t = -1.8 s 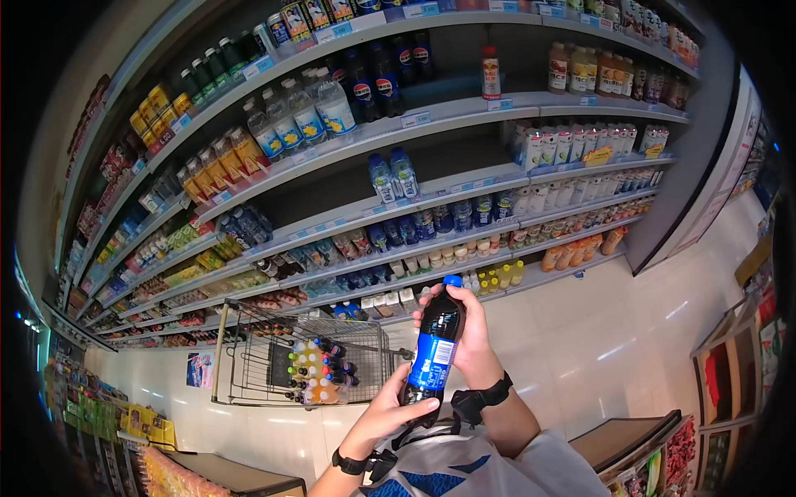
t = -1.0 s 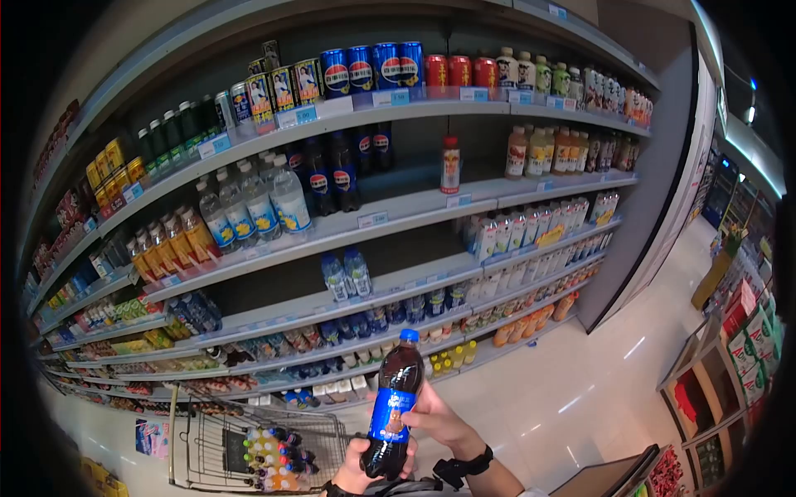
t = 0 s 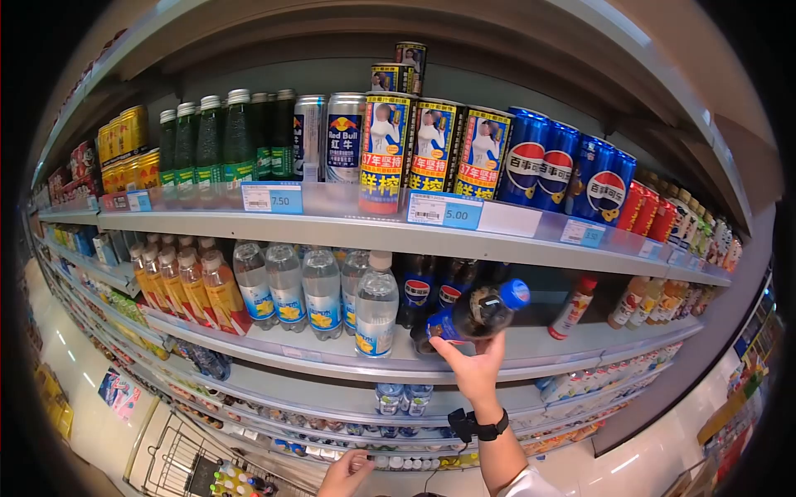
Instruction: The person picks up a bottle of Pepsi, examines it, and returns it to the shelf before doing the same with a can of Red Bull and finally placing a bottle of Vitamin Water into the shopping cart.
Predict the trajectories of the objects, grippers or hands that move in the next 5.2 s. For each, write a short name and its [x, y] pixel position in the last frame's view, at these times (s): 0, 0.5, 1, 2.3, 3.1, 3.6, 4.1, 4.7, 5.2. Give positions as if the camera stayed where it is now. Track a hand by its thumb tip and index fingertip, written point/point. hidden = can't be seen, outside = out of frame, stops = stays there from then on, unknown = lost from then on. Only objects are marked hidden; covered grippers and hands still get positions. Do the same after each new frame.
Pepsi bottle with blue cap: [466, 318] [440, 309] [427, 307] stops
left hand: [371, 467]/[368, 450] [386, 467]/[376, 453] [407, 480]/[394, 469] outside outside outside outside outside outside
right hand: [436, 341]/[471, 306] [422, 332]/[447, 299] [415, 339]/[444, 303] outside outside/[312, 489] outside/[332, 496] outside outside outside

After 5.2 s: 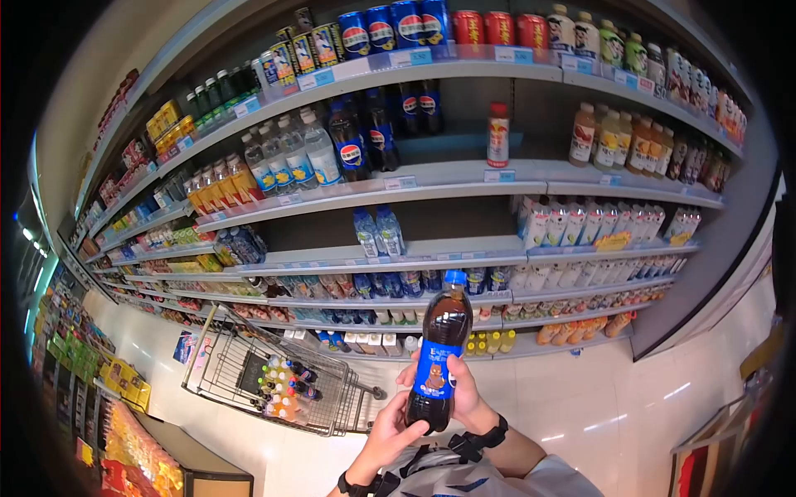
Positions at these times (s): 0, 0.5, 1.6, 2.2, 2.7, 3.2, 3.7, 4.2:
Pepsi bottle with blue cap: [439, 354] [430, 378] [390, 404] [425, 402] [440, 393] [417, 347] [370, 288] [342, 266]
left hand: [428, 422]/[423, 393] [399, 426]/[435, 414] [359, 461]/[417, 433] [437, 448]/[410, 416] [385, 433]/[423, 414] [410, 390]/[381, 349] [373, 339]/[359, 301] [349, 315]/[340, 281]
right hand: [452, 357]/[413, 354] [445, 367]/[407, 349] [414, 387]/[396, 368] [422, 395]/[420, 372] [457, 391]/[437, 351] [458, 326]/[461, 301] [423, 264]/[419, 252] [380, 246]/[378, 241]

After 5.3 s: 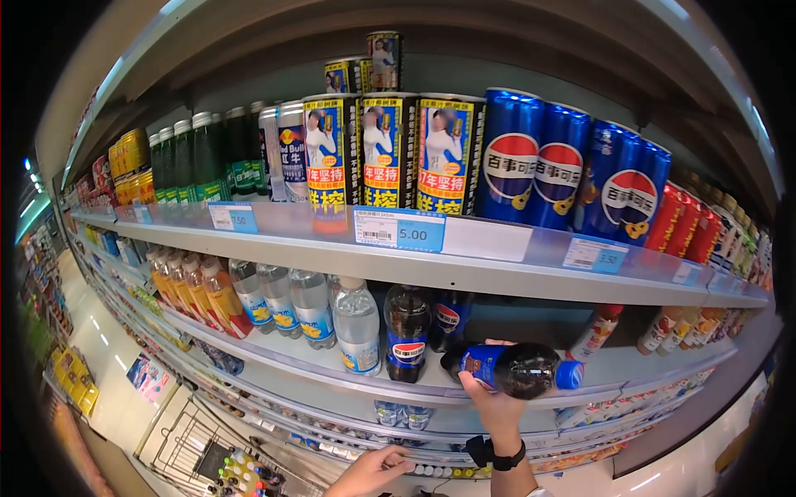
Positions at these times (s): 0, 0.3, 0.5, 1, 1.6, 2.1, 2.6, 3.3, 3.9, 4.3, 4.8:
Pepsi bottle with blue cap: [507, 369] [475, 344] [459, 340] stops
Pepsi bottle with blue cap: [272, 490] [272, 490] [272, 490] [272, 490] [272, 490] [272, 490] [272, 490] [278, 496] outside outside outside
left hand: [412, 468]/[411, 457] [388, 464]/[380, 453] [373, 468]/[368, 459] outside/[318, 493] outside outside outside outside outside outside outside
right hand: [459, 376]/[497, 346] [443, 365]/[470, 345] [432, 359]/[472, 329] [484, 370]/[512, 341] [278, 449]/[270, 433] [223, 484]/[217, 471] outside/[269, 483] outside/[259, 492] outside outside outside

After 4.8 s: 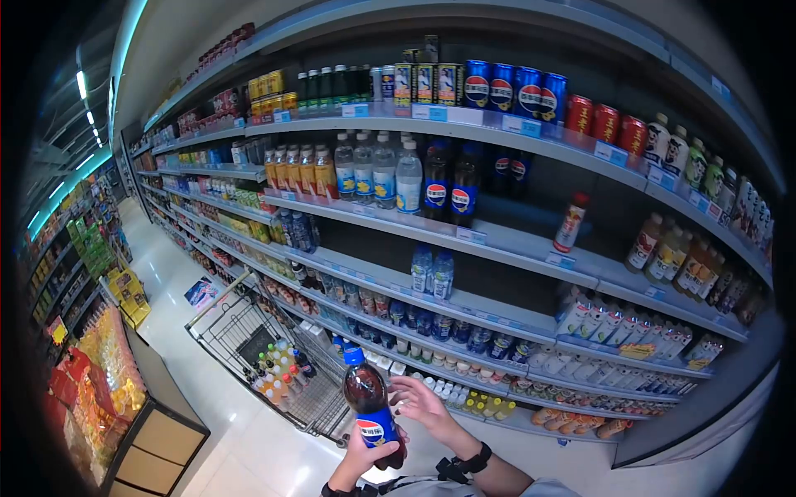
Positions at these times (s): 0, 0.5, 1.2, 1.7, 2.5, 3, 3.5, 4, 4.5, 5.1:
Pepsi bottle with blue cap: [372, 410] [445, 404] [427, 404] [444, 408] [452, 414] [442, 409] [443, 415] [470, 403] [480, 403] [427, 387]
left hand: [398, 443]/[390, 423] [474, 455]/[455, 424] [428, 446]/[458, 433] [436, 448]/[465, 438] [447, 464]/[465, 437] [436, 426]/[457, 427] [421, 420]/[464, 429] [441, 432]/[459, 423] [476, 449]/[465, 424] [402, 428]/[400, 394]
right hand: [398, 411]/[395, 382] [463, 415]/[447, 397] [464, 425]/[449, 388] [483, 400]/[428, 392] [486, 395]/[444, 370] [467, 360]/[448, 359] [471, 371]/[451, 382] [508, 368]/[499, 357] [520, 375]/[503, 355] [439, 405]/[439, 359]

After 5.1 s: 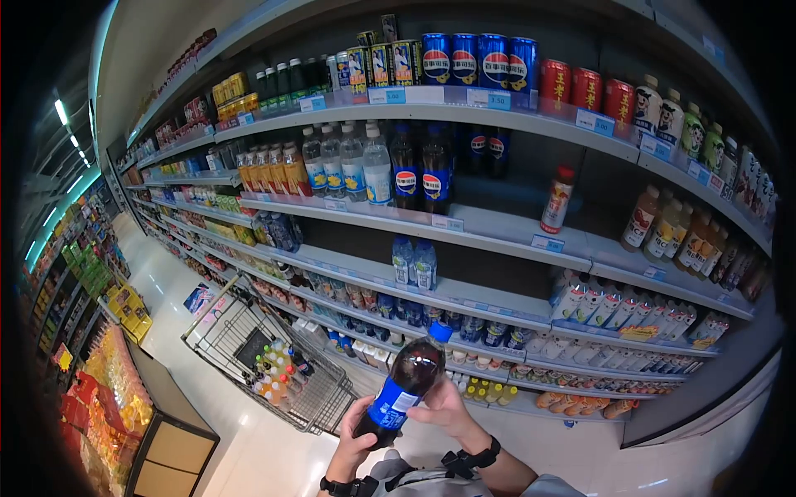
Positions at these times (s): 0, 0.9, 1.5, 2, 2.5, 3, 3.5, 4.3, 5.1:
Pepsi bottle with blue cap: [402, 391] [478, 262] [478, 177] [472, 167] stops
left hand: [375, 437]/[376, 399] [337, 428]/[331, 412] [337, 398]/[327, 389] [343, 397]/[332, 391] [334, 416]/[324, 411] [305, 443]/[299, 442] [289, 453]/[282, 454] [278, 457]/[280, 466] [255, 441]/[256, 447]
right hand: [409, 414]/[410, 364] [448, 263]/[476, 245] [464, 178]/[481, 173] [458, 184]/[473, 161] [461, 243]/[462, 239] [426, 421]/[431, 415] [354, 386]/[356, 381] [286, 350]/[289, 342] [271, 357]/[273, 350]

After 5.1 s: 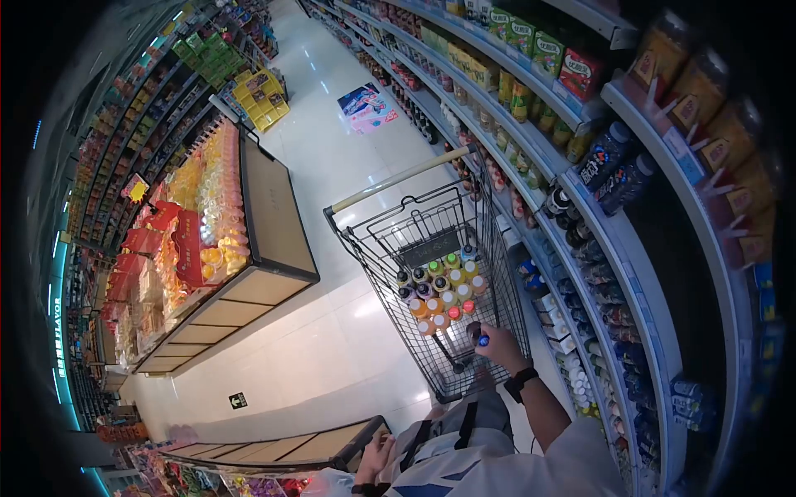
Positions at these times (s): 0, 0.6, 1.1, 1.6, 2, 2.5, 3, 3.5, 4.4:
Pepsi bottle with blue cap: [479, 335] [451, 456] outside outside outside outside outside outside outside
left hand: [392, 440]/[386, 433] [436, 490]/[432, 470] outside outside outside outside outside outside unknown
right hand: [477, 348]/[483, 335] outside outside outside outside outside unknown

